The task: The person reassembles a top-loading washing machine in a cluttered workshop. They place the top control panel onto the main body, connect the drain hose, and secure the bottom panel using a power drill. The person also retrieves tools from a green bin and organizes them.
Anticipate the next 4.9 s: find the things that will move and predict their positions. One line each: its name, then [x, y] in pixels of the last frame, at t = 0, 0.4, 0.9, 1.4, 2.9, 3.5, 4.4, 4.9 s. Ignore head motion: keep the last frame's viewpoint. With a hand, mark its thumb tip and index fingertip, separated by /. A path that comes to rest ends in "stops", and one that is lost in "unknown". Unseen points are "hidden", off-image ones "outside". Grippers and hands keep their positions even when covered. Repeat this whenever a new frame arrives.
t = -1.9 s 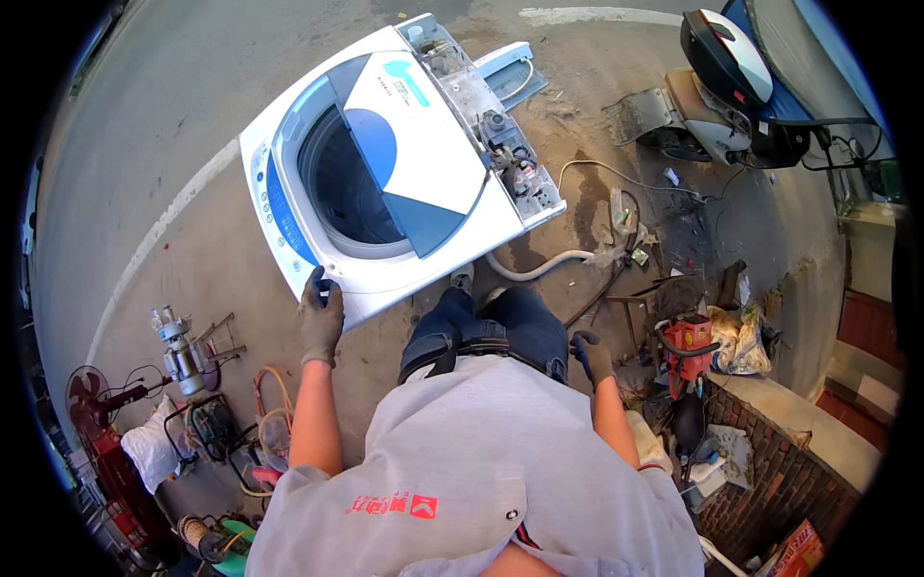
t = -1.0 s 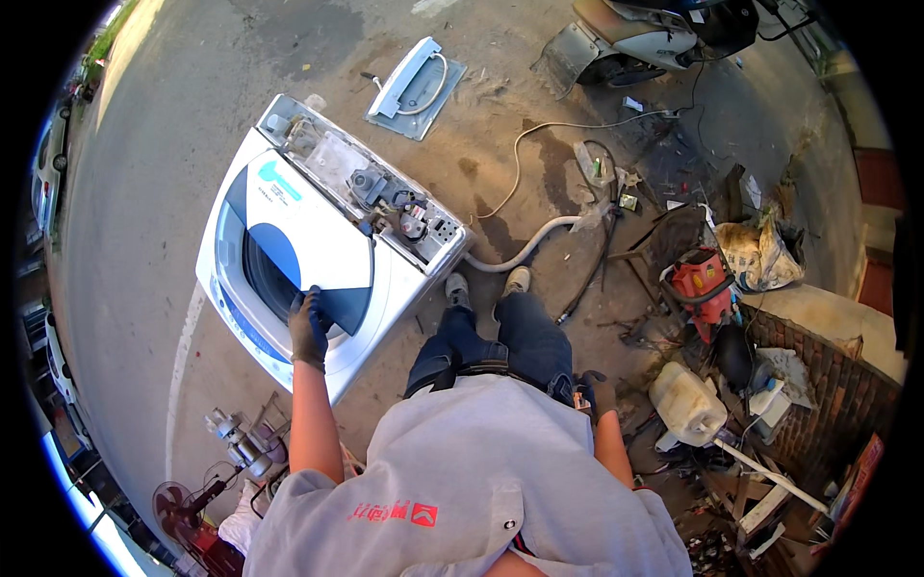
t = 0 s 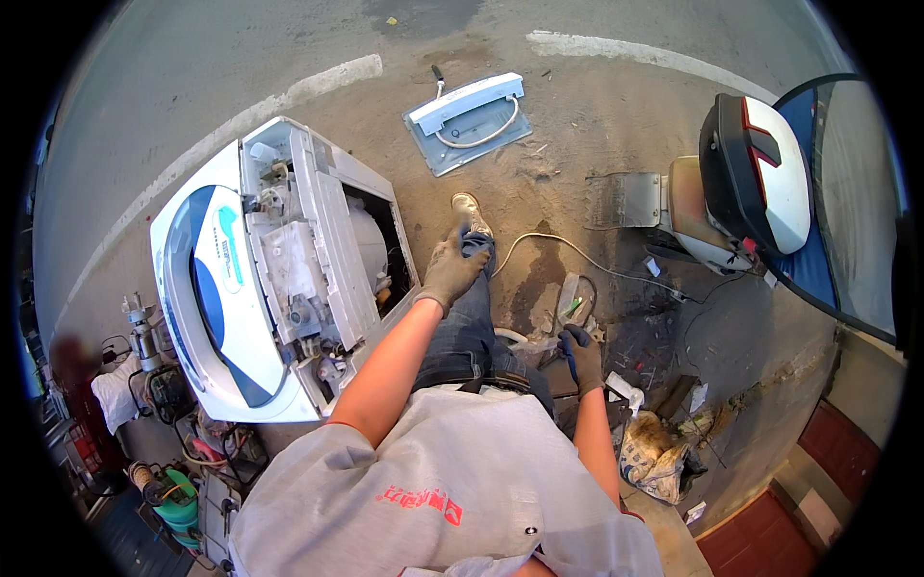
small white plastic cap: hidden [446, 143] [444, 160] [416, 101] [211, 386] hidden hidden hidden
left hand: [483, 252]/[460, 229] [453, 178]/[438, 179] [445, 168]/[438, 167] [421, 126]/[419, 125] [223, 377]/[218, 376] [223, 376]/[213, 395] [226, 375]/[211, 387] [230, 373]/[207, 381]
right hand: [567, 333]/[564, 327] [525, 177]/[521, 177] [498, 154]/[494, 149] [494, 146]/[489, 146] [332, 213]/[330, 205] [342, 217]/[337, 207] [213, 332]/[206, 325] [217, 364]/[219, 355]

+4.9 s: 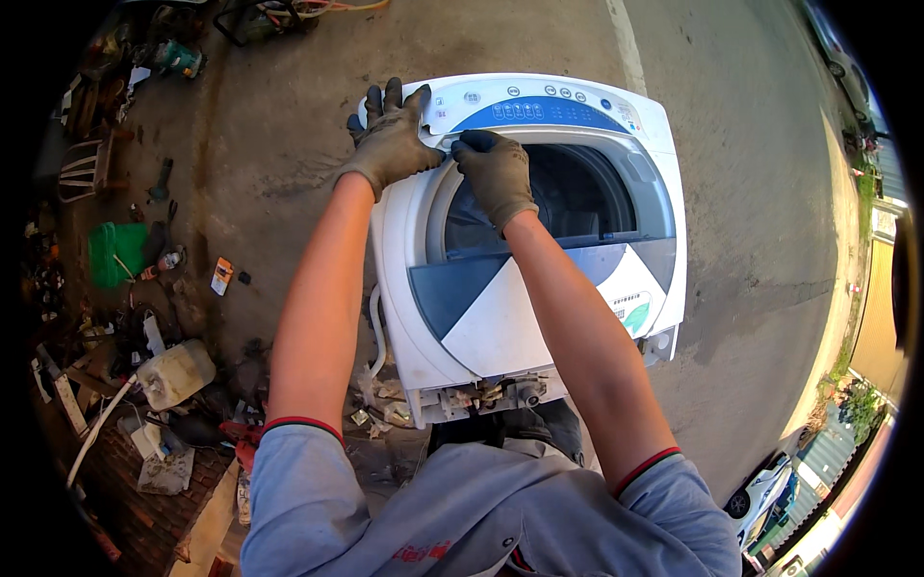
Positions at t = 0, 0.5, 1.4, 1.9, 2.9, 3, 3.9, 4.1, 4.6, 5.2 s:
long white plastic cover panel: [605, 364] [605, 364] [605, 364] [605, 364] [605, 364] [605, 364] [594, 338] [593, 337] [623, 382] [585, 423]
left hand: [436, 160]/[421, 88] [442, 161]/[425, 89] [433, 156]/[428, 86] [414, 115]/[407, 80] [479, 451]/[469, 430] [502, 447]/[498, 427] [554, 380]/[554, 371] [553, 380]/[552, 372] [566, 409]/[557, 384] [461, 462]/[426, 435]
right hand: [459, 146]/[463, 139] [451, 138]/[455, 143] [452, 142]/[455, 149] [747, 329]/[730, 325] [603, 437]/[597, 435] [592, 440]/[585, 439] [597, 351]/[578, 353] [599, 348]/[587, 350] [632, 401]/[617, 388] [606, 404]/[585, 384]

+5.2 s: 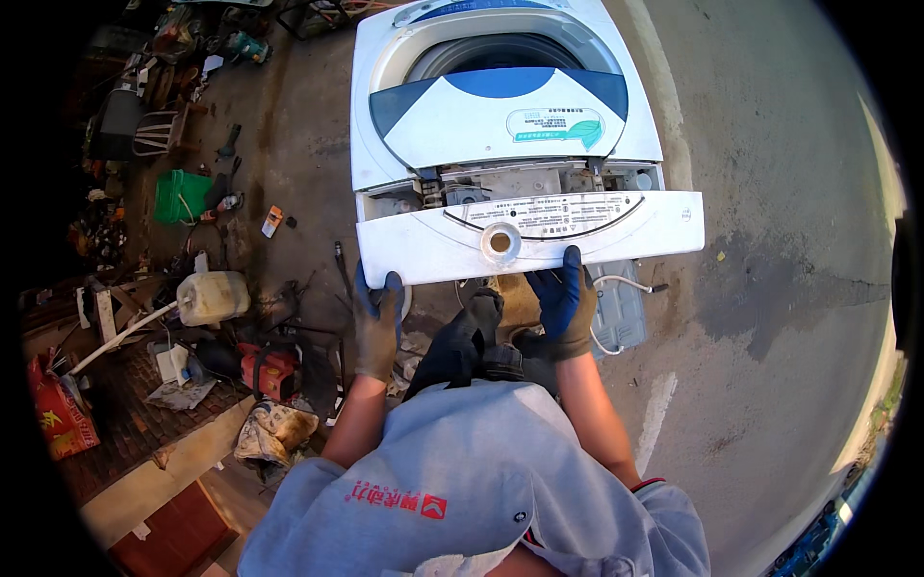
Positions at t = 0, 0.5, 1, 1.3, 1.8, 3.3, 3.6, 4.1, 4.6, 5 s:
long white plastic cover panel: [530, 234] [500, 196] [506, 202] [506, 186] [510, 202] [500, 179] stops
left hand: [393, 280]/[373, 260] [385, 248]/[361, 230] [399, 231]/[354, 222] [370, 177]/[316, 151] [396, 167]/[373, 144] [406, 233]/[397, 183] [398, 234]/[392, 182] [393, 312]/[377, 290] [450, 345]/[443, 333] [560, 341]/[555, 332]
right hand: [579, 253]/[559, 240] [646, 220]/[650, 225] [634, 192]/[678, 179] [659, 147]/[707, 129] [623, 142]/[652, 126] [544, 430]/[540, 437] [558, 414]/[554, 416] [602, 407]/[602, 406] [588, 398]/[593, 401] [578, 348]/[587, 349]

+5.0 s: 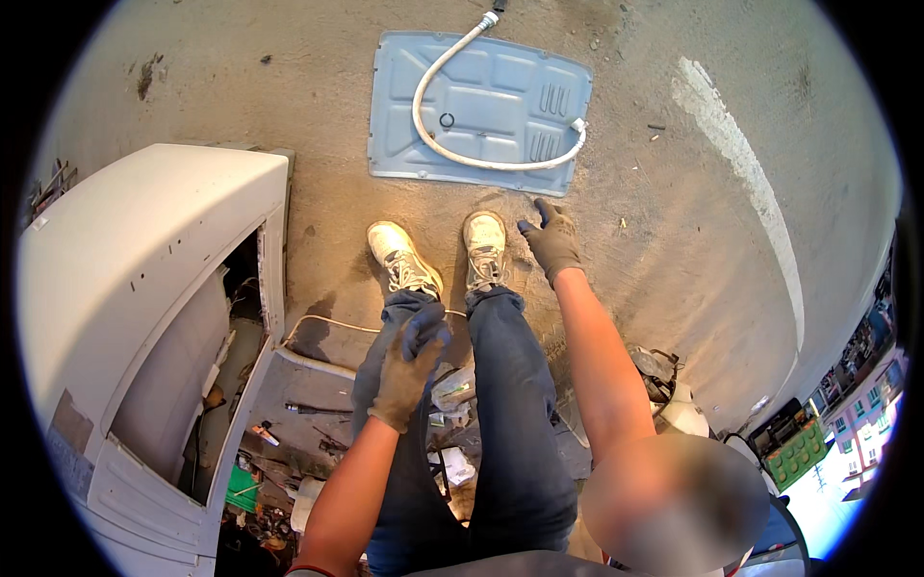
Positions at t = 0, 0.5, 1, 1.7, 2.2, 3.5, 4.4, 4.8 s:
small black ring: [446, 120] [446, 120] [446, 120] [458, 126] [411, 165] [154, 556] [148, 562] hidden
left hand: [441, 342]/[432, 319] [456, 328]/[449, 289] [371, 255]/[401, 240] [378, 249]/[416, 262] [357, 306]/[390, 331] [159, 550]/[164, 532] [162, 543]/[178, 545] [276, 565]/[266, 551]
right hand: [524, 226]/[540, 203] [495, 148]/[492, 139] [445, 195]/[455, 188] [459, 124]/[472, 120] [432, 165]/[439, 166] [150, 545]/[134, 524] [151, 556]/[143, 539] [453, 315]/[464, 302]

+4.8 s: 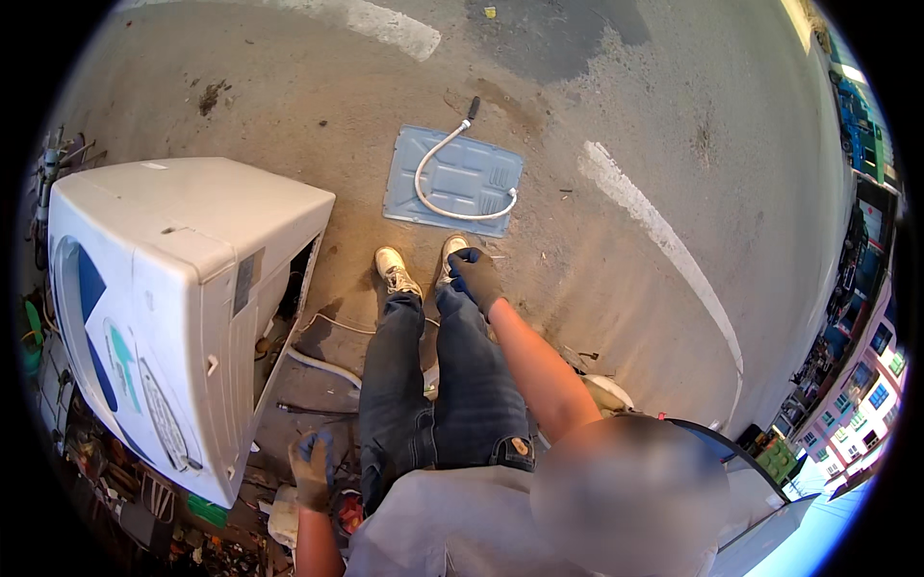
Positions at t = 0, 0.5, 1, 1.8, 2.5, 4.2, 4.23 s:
white water inlet hose: [419, 190] [419, 190] [419, 190] [422, 207] [350, 485] [317, 440] [320, 441]
left hand: [315, 445]/[307, 438] [377, 372]/[377, 388] [360, 367]/[361, 388] [349, 425]/[367, 448] [284, 512]/[293, 475] [328, 448]/[317, 419] [333, 442]/[324, 417]
right hand: [447, 262]/[450, 262] [512, 202]/[515, 209] [506, 210]/[506, 217] [519, 166]/[516, 163] [242, 516]/[253, 498] [191, 421]/[176, 412] [191, 422]/[177, 412]

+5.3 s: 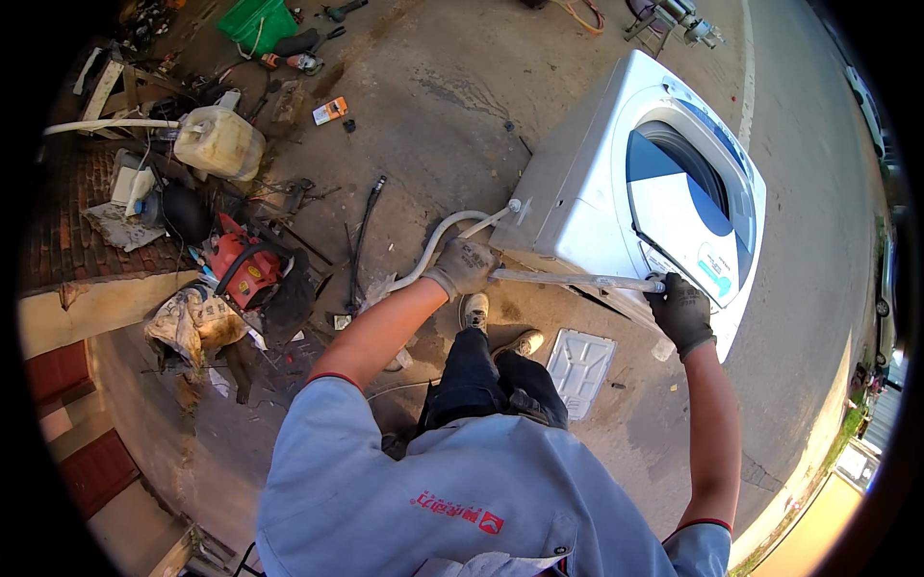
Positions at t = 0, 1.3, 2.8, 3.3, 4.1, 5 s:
white water inlet hose: [498, 273] [505, 259] [504, 253] [518, 251] [504, 284] [507, 289]
left hand: [489, 275]/[486, 267] [494, 259]/[495, 248] [390, 296]/[389, 309] [386, 419]/[401, 433] [327, 305]/[327, 314] [271, 218]/[267, 212]
right hand: [648, 297]/[665, 281] [647, 297]/[665, 281] [646, 285]/[659, 265] [645, 275]/[665, 274] [662, 307]/[675, 294] [654, 316]/[669, 309]

